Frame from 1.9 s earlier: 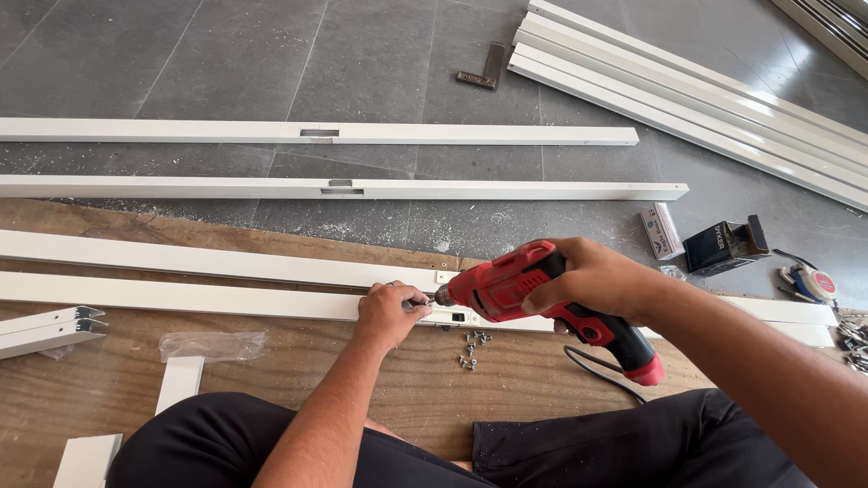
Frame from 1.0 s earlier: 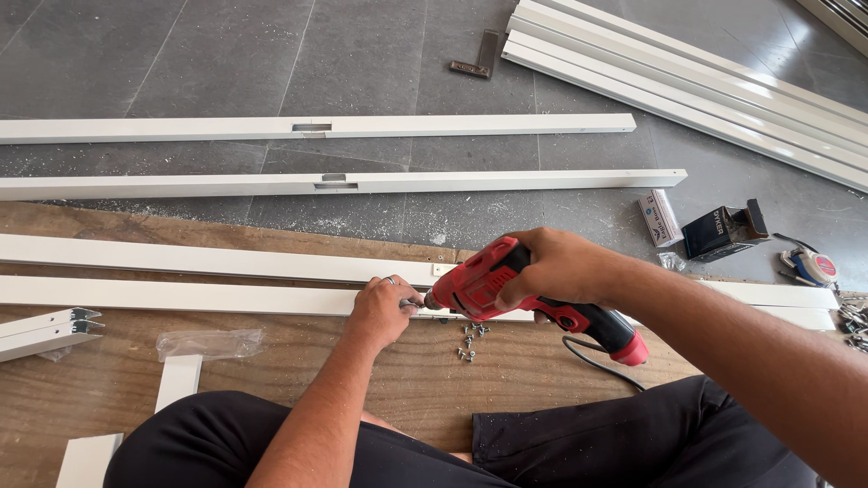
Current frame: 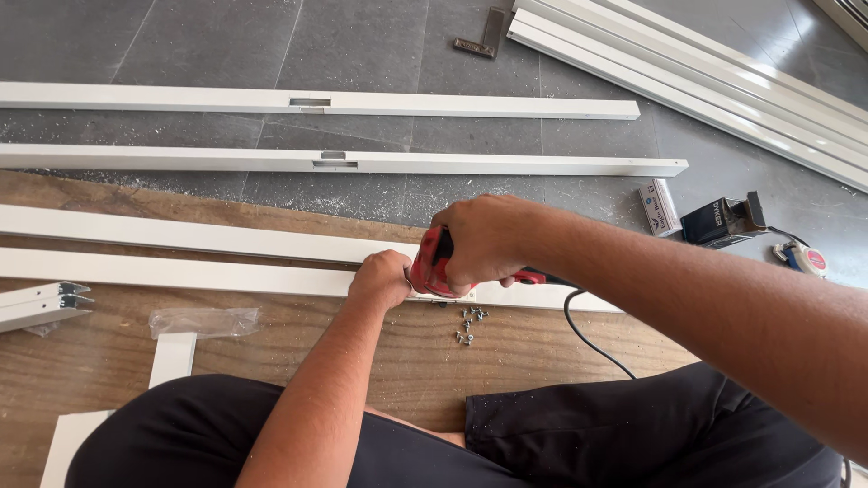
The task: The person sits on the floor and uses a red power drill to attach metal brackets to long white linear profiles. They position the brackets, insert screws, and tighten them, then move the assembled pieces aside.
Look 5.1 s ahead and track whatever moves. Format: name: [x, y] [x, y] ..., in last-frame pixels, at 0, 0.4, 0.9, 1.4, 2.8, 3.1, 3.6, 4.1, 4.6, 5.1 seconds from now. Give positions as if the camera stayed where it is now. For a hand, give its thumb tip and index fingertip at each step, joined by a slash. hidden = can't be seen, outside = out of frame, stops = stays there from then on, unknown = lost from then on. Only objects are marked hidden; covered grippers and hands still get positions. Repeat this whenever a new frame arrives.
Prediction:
red corded power drill: [433, 266] [431, 267] [443, 268] [444, 270] [580, 327] [576, 326] [567, 296] [538, 286] [541, 288] [509, 275]
small silver screw: hidden hidden hidden hidden hidden [448, 326] [418, 269] [410, 262] [412, 267] [412, 281]
left hand: [411, 292]/[413, 283] [408, 291]/[410, 282] [409, 285]/[406, 275] [420, 293]/[409, 287] [451, 338]/[444, 320] [452, 333]/[445, 324] [413, 271]/[421, 268] [402, 263]/[414, 258] [409, 270]/[416, 264] [416, 284]/[416, 282]
right hand: [478, 293]/[443, 243] [477, 295]/[444, 247] [468, 297]/[449, 257] [462, 295]/[454, 255] [595, 353]/[570, 313] [590, 359]/[558, 314] [587, 318]/[561, 278] [556, 309]/[535, 268] [564, 302]/[546, 281] [516, 292]/[513, 256]

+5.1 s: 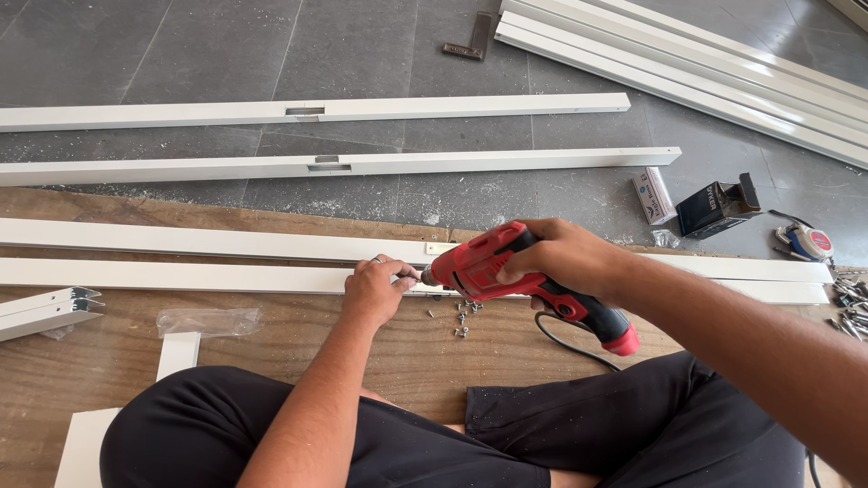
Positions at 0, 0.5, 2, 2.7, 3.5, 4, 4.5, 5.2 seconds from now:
red corded power drill: [496, 267] [454, 254] [525, 247] [580, 244] [559, 255] [533, 280] [528, 278] [565, 246]
small silver screw: hidden hidden hidden hidden [425, 302] [400, 252] [400, 249] [454, 170]
left hand: [415, 284]/[415, 282] [414, 283]/[410, 276] [411, 296]/[403, 268] [408, 273]/[401, 262] [402, 318]/[415, 309] [395, 258]/[399, 256] [391, 252]/[398, 247] [434, 269]/[424, 231]
right hand: [501, 282]/[501, 250] [452, 261]/[451, 245] [531, 255]/[527, 235] [609, 241]/[574, 240] [583, 253]/[552, 253] [559, 281]/[531, 283] [554, 284]/[525, 283] [597, 248]/[554, 246]

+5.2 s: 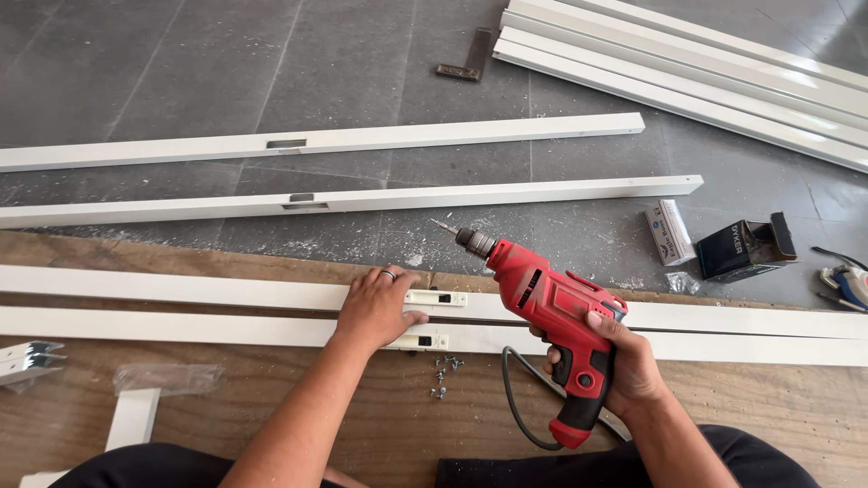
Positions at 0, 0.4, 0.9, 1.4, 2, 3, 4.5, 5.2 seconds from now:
red corded power drill: [560, 309] [560, 305] [558, 313] [563, 312] [563, 312] [626, 305] [467, 269] [470, 271]
long white profile with latch: [403, 300] [407, 306] [412, 308] [418, 309] [418, 307] [428, 309] [438, 306] [438, 305]
left hand: [424, 319]/[414, 276] [421, 328]/[406, 293] [430, 311]/[422, 294] [415, 312]/[425, 287] [418, 312]/[424, 283] [453, 304]/[435, 297] stops
right hand: [594, 317]/[551, 305] [598, 316]/[555, 305] [595, 324]/[554, 313] [599, 323]/[558, 313] [598, 322]/[559, 313] [644, 314]/[647, 306] [481, 293]/[485, 257] [488, 297]/[482, 249]

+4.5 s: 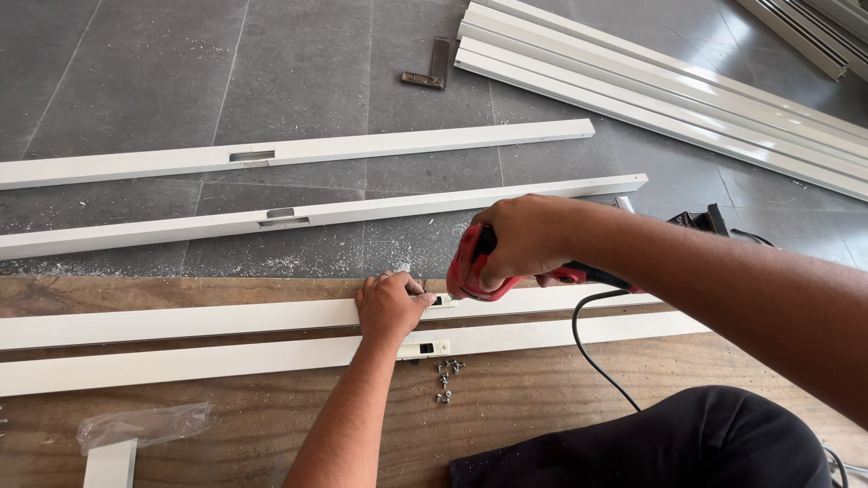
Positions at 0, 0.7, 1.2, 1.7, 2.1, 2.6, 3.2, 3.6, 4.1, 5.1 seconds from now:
red corded power drill: [472, 267] [475, 269] [474, 270] [481, 272] [477, 275] [486, 277] [481, 269] [486, 266] [490, 264] [562, 274]
long white profile with latch: [420, 306] [422, 312] [418, 310] [434, 309] [444, 307] [451, 306] [456, 308] [460, 307] [467, 310] [516, 325]
left hand: [435, 299]/[417, 298] [433, 299]/[417, 298] [433, 300]/[416, 298] [432, 299]/[416, 297] [434, 299]/[417, 296] [420, 295]/[430, 291] [447, 304]/[443, 290] [451, 302]/[442, 292] [454, 301]/[442, 293] [439, 292]/[428, 286]
right hand: [493, 289]/[485, 255] [500, 293]/[481, 247] [502, 294]/[476, 250] [504, 299]/[482, 262] [511, 304]/[481, 264] [526, 308]/[482, 257] [497, 288]/[496, 272] [496, 285]/[492, 258] [498, 279]/[496, 259] [594, 276]/[563, 266]

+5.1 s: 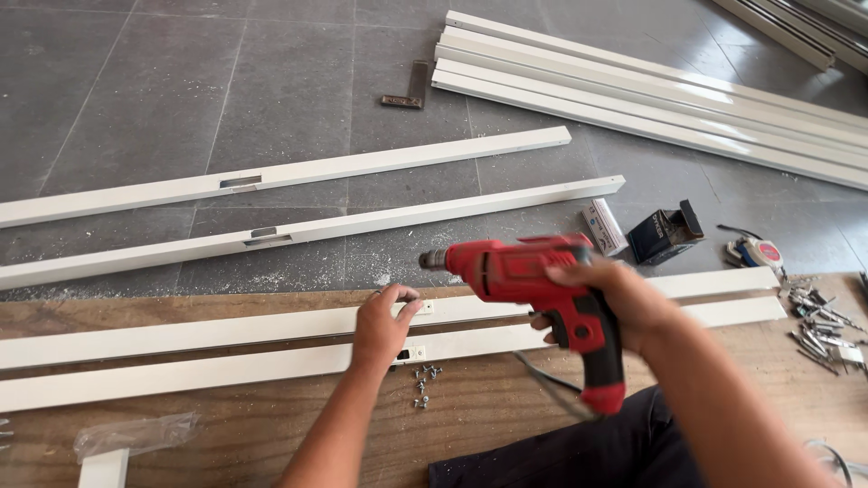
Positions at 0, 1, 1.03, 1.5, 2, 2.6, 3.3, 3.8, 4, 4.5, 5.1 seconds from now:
red corded power drill: [529, 274] [549, 302] [549, 302] [468, 353] [461, 358] [471, 358] [542, 295] [505, 265] [490, 261] [484, 261] [475, 264]
long white profile with latch: [414, 313] [416, 332] [416, 332] [416, 332] [416, 332] [416, 332] [416, 332] [421, 290] [419, 293] [412, 306] [409, 310]
small silver screw: hidden hidden hidden [336, 325] [335, 323] [336, 337] [425, 304] [439, 300] hidden hidden hidden
left hand: [423, 300]/[414, 294] [409, 408]/[403, 400] [405, 404]/[399, 396] [325, 330]/[332, 323] [325, 326]/[334, 319] [326, 335]/[336, 332] [423, 310]/[423, 302] [439, 304]/[439, 299] stops
right hand: [553, 273]/[533, 267] [577, 346]/[541, 293] [574, 346]/[539, 293] [524, 389]/[472, 324] [518, 391]/[461, 334] [527, 381]/[474, 331] [588, 311]/[543, 271] [532, 268]/[516, 247] [513, 263]/[498, 242] [502, 261]/[487, 245] [491, 272]/[477, 248]

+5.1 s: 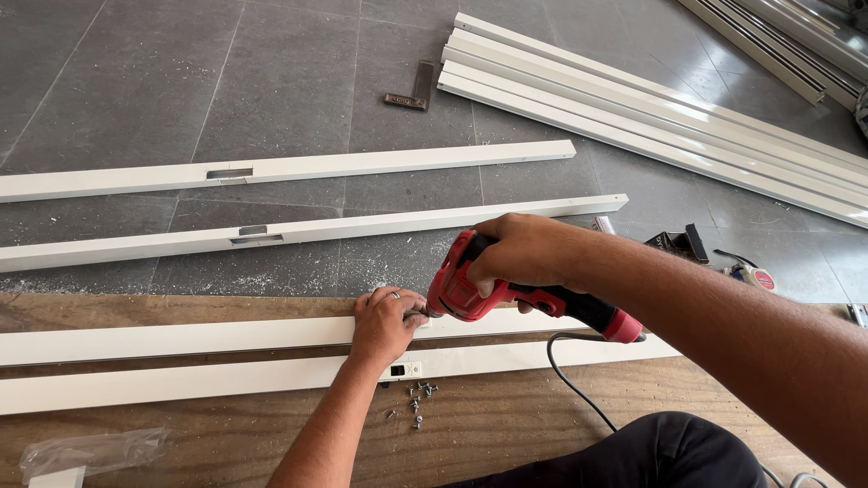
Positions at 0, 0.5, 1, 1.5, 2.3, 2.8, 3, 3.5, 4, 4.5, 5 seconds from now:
red corded power drill: [469, 281] [466, 280] [449, 292] [439, 292] [435, 290] [437, 297] [439, 297] [481, 313] [475, 357] [482, 361] [426, 300]
long white profile with latch: [397, 327] [396, 327] [396, 326] [394, 325] [395, 325] [390, 328] [374, 331] [337, 335] stops
small silver screw: hidden hidden hidden hidden hidden hidden hidden hidden [349, 329] [369, 350] [365, 319]
left hand: [426, 320]/[424, 313] [425, 322]/[424, 314] [421, 321]/[422, 307] [421, 323]/[420, 305] [421, 321]/[418, 309] [420, 321]/[415, 296] [378, 321]/[380, 308] [383, 400]/[370, 399] [341, 333]/[353, 326] [362, 352]/[372, 349] [356, 327]/[368, 313]
right hand: [487, 291]/[471, 263] [482, 288]/[469, 262] [469, 314]/[464, 276] [459, 318]/[456, 268] [454, 315]/[451, 281] [460, 324]/[443, 274] [458, 324]/[456, 286] [484, 335]/[484, 289] [489, 379]/[479, 332] [501, 390]/[480, 326] [429, 321]/[436, 277]

